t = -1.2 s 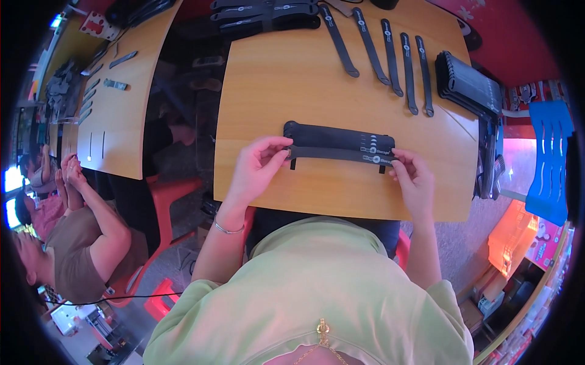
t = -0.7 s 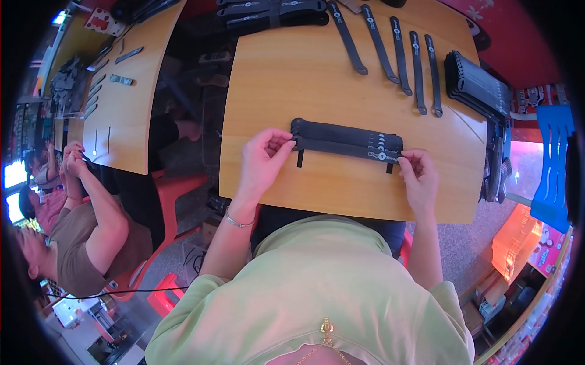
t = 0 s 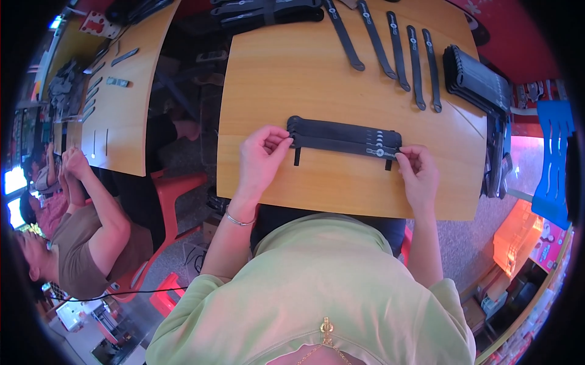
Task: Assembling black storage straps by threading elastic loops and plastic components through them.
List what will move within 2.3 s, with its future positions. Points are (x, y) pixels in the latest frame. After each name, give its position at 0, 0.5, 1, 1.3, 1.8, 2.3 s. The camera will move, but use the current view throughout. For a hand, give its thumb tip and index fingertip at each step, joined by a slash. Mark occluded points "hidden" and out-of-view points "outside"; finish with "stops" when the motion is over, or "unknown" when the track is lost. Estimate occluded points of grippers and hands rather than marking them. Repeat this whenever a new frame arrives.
left hand: (291, 138)/(289, 134) (290, 138)/(287, 134) (290, 139)/(287, 135) (291, 139)/(288, 135) (192, 135)/(208, 133) (150, 140)/(168, 120)
right hand: (401, 153)/(405, 148) (398, 151)/(405, 147) (398, 151)/(407, 145) (398, 150)/(408, 145) (408, 147)/(414, 142) (411, 144)/(413, 143)

